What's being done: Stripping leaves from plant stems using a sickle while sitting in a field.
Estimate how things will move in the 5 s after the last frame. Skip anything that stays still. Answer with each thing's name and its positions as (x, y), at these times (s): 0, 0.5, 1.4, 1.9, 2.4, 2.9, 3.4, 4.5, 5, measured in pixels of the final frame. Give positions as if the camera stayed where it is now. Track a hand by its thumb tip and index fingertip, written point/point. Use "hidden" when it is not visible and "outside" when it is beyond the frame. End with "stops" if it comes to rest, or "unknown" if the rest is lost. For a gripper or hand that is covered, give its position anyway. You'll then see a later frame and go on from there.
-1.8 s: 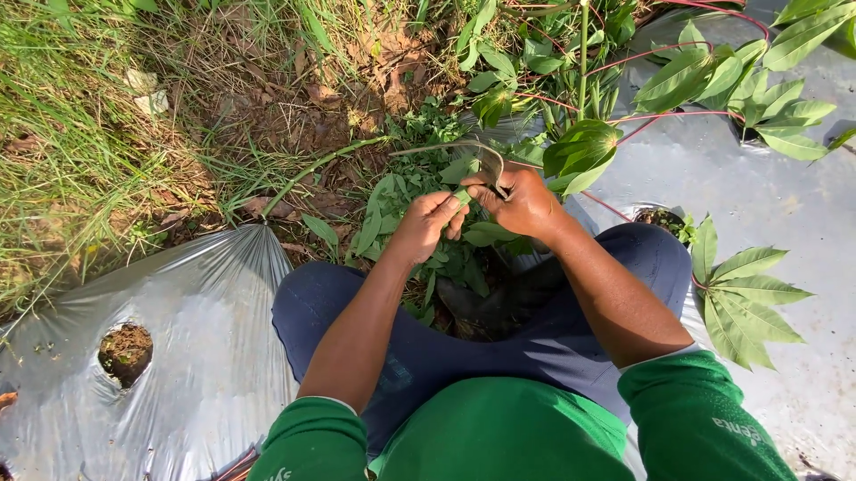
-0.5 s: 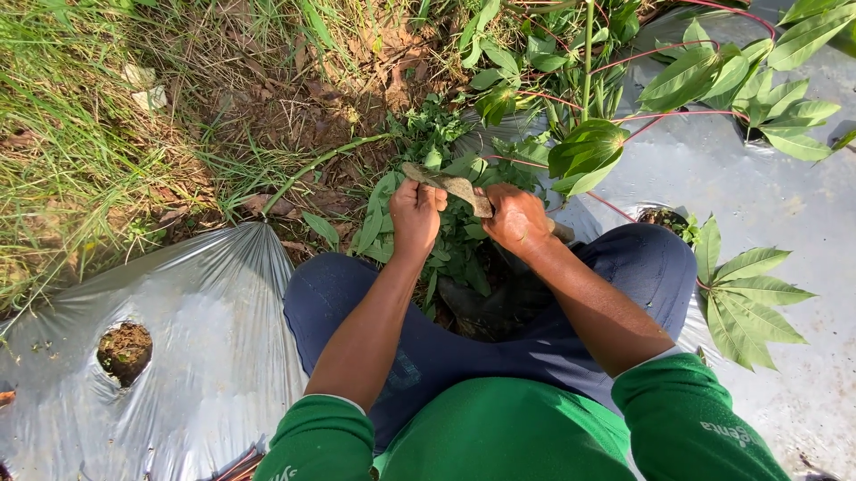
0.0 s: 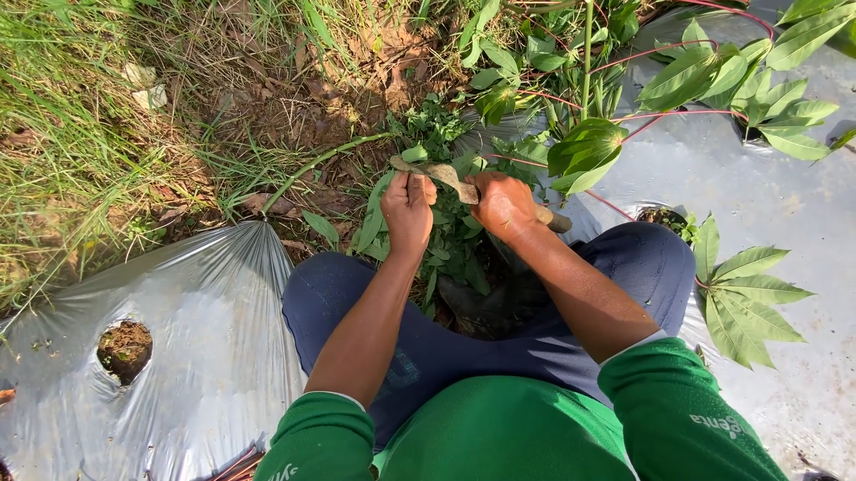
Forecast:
curved sickle with wooden handle: (463, 188) (486, 146) (496, 157) (495, 163) (473, 191) stops
small wad of green leaves: (417, 179) (416, 170) (462, 197) (463, 194) (428, 184) stops
left hand: (413, 174)/(429, 184) (418, 172)/(429, 174) (459, 198)/(467, 207) (460, 196)/(464, 207) (426, 175)/(434, 170) (420, 178)/(429, 174) (420, 177)/(423, 163) (423, 180)/(428, 169) (420, 184)/(425, 181)
right hand: (475, 203)/(476, 190) (487, 164)/(494, 168) (477, 192)/(475, 187) (480, 192)/(472, 188) (479, 203)/(485, 205) (480, 209)/(484, 204) (478, 212)/(484, 205) (485, 214)/(492, 208) (483, 212)/(486, 202)

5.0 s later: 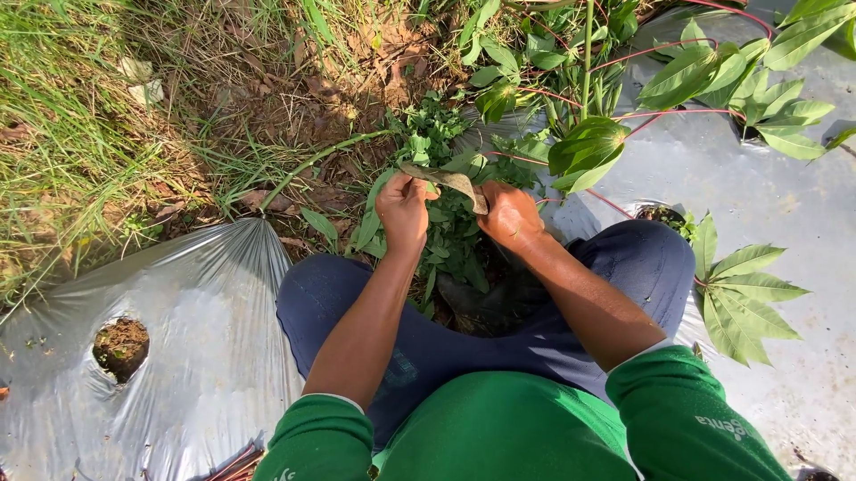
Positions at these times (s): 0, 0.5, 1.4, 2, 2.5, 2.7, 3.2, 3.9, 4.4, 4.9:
curved sickle with wooden handle: (471, 191) (464, 187) (461, 189) (468, 191) (466, 193) (466, 175) (504, 162) (509, 158) (497, 163) (515, 164)
small wad of green leaves: (428, 187) (428, 182) (422, 185) (425, 189) (427, 190) (445, 179) (465, 186) (461, 184) hidden hidden
left hand: (420, 182)/(425, 179) (419, 177)/(421, 176) (415, 170)/(414, 167) (418, 174)/(415, 180) (418, 178)/(416, 184) (437, 187)/(440, 191) (464, 198)/(464, 194) (459, 198)/(454, 190) (412, 205)/(411, 192) (432, 222)/(418, 188)
right hand: (482, 211)/(485, 200) (476, 200)/(475, 188) (471, 207)/(475, 197) (470, 203)/(473, 191) (473, 199)/(474, 188) (475, 193)/(479, 183) (477, 177)/(481, 196) (480, 184)/(481, 178) (475, 182)/(476, 187) (489, 172)/(490, 197)

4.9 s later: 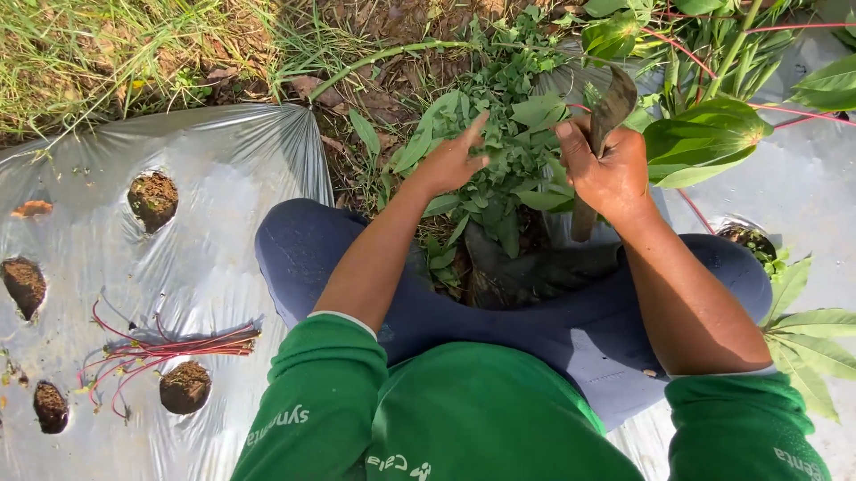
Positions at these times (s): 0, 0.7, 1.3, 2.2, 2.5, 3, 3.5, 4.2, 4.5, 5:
curved sickle with wooden handle: (606, 120) (583, 121) (579, 123) (570, 126) (568, 126) (566, 128) (565, 126) (571, 119) (579, 120) (571, 123)
single narrow green leaf: (365, 131) (365, 131) (360, 120) (348, 105) (341, 109) hidden hidden hidden hidden hidden
left hand: (484, 157)/(481, 113) (385, 174)/(382, 136) (358, 146)/(359, 128) (363, 138)/(361, 145) (366, 139)/(364, 139) (393, 153)/(397, 137) (423, 166)/(413, 125) (492, 205)/(501, 203) (458, 178)/(461, 161) (440, 173)/(447, 141)
right hand: (571, 121)/(561, 152) (544, 123)/(529, 138) (540, 123)/(526, 136) (532, 127)/(521, 139) (531, 127)/(519, 138) (528, 129)/(519, 140) (527, 128)/(517, 138) (534, 126)/(524, 137) (540, 128)/(529, 142) (530, 125)/(522, 135)

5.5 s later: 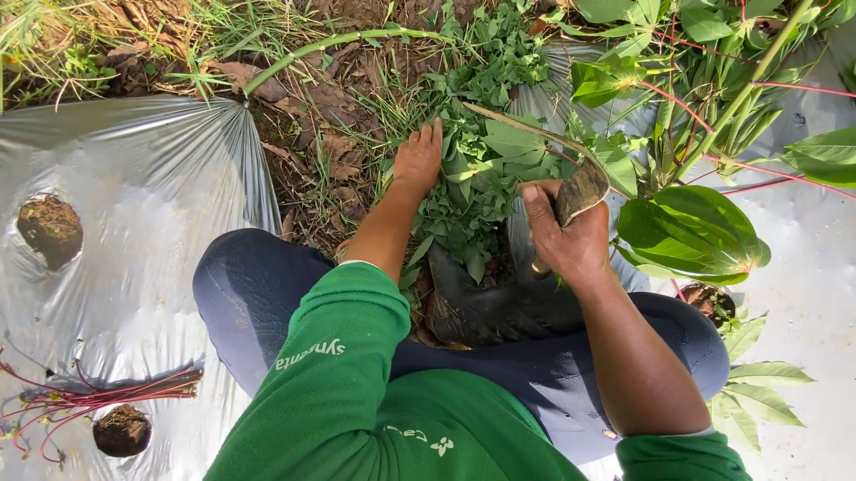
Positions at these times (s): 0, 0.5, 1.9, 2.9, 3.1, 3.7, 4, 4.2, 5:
curved sickle with wooden handle: (582, 191) (584, 191) (577, 174) (525, 203) (525, 205) (511, 210) (538, 204) (560, 179) (600, 149)
large bunch of green cassava leaves: (464, 167) (456, 166) (475, 220) (475, 212) (476, 218) (475, 219) (455, 196) (457, 196) (452, 184)
left hand: (425, 157)/(437, 120) (430, 177)/(427, 155) (463, 208)/(461, 186) (488, 207)/(473, 169) (491, 219)/(485, 171) (485, 194)/(481, 178) (468, 176)/(451, 149) (466, 182)/(443, 141) (457, 172)/(429, 124)
right hand: (535, 187)/(522, 189) (541, 191)/(529, 195) (508, 216)/(528, 163) (484, 223)/(491, 204) (488, 223)/(490, 211) (468, 233)/(475, 222) (493, 218)/(487, 204) (508, 202)/(505, 188) (542, 180)/(543, 176)

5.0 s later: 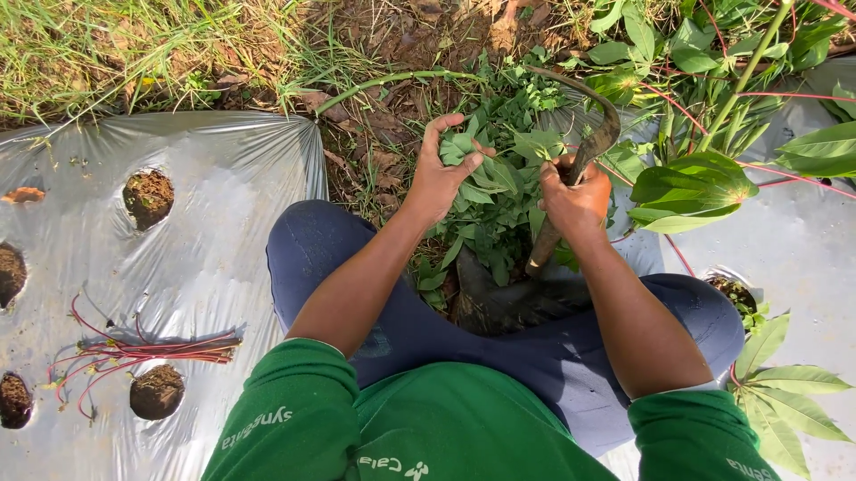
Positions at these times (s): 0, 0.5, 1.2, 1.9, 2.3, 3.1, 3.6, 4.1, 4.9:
curved sickle with wooden handle: (595, 143) (541, 163) (529, 172) (536, 174) (533, 173) (530, 199) (566, 195) stops
large bunch of green cassava leaves: (475, 166) (498, 182) (499, 192) (498, 197) (498, 196) (501, 216) (504, 225) (501, 229) (508, 193)
left hand: (480, 156)/(460, 117) (504, 199)/(494, 134) (491, 209)/(507, 153) (504, 230)/(511, 186) (494, 214)/(497, 199) (511, 245)/(522, 209) (517, 234)/(534, 222) (509, 205)/(518, 227) (518, 168)/(521, 190)
right hand: (549, 169)/(549, 167) (495, 200)/(515, 166) (490, 209)/(503, 183) (501, 206)/(507, 189) (498, 200)/(506, 177) (501, 220)/(493, 204) (525, 217)/(517, 205) (558, 223)/(525, 214) (558, 197)/(580, 216)

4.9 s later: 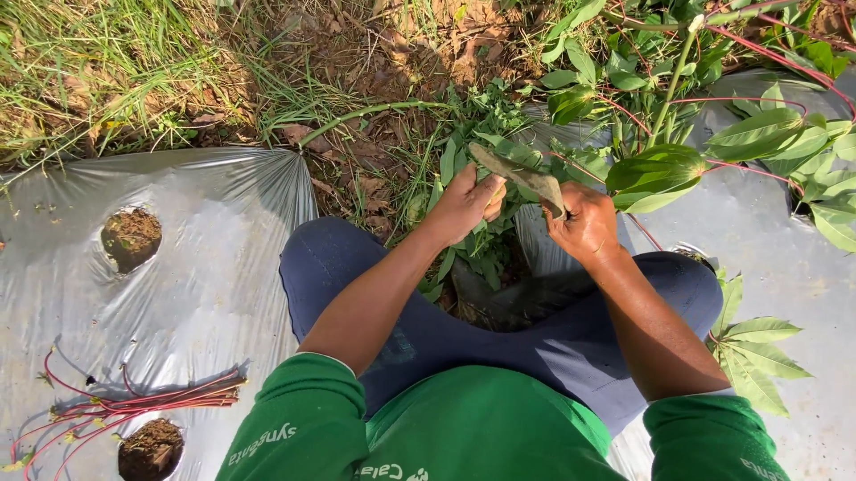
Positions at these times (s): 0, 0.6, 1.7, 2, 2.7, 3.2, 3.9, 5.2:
curved sickle with wooden handle: (544, 188) (526, 206) (546, 207) (563, 211) (547, 207) (545, 208) (594, 171) (568, 166)
large bunch of green cassava leaves: (492, 195) (487, 197) (520, 192) (526, 191) (514, 190) (511, 190) (510, 166) (528, 178)
left hand: (498, 172)/(504, 191) (499, 172)/(504, 184) (488, 181)/(499, 194) (534, 198)/(543, 182) (519, 206)/(503, 208) (486, 191)/(490, 201) (518, 184)/(506, 201) (512, 203)/(513, 162)
right hand: (536, 194)/(556, 210) (531, 217)/(546, 214) (548, 203)/(564, 211) (567, 201)/(580, 214) (554, 200)/(567, 211) (552, 200)/(562, 213) (582, 176)/(588, 203) (517, 196)/(532, 202)

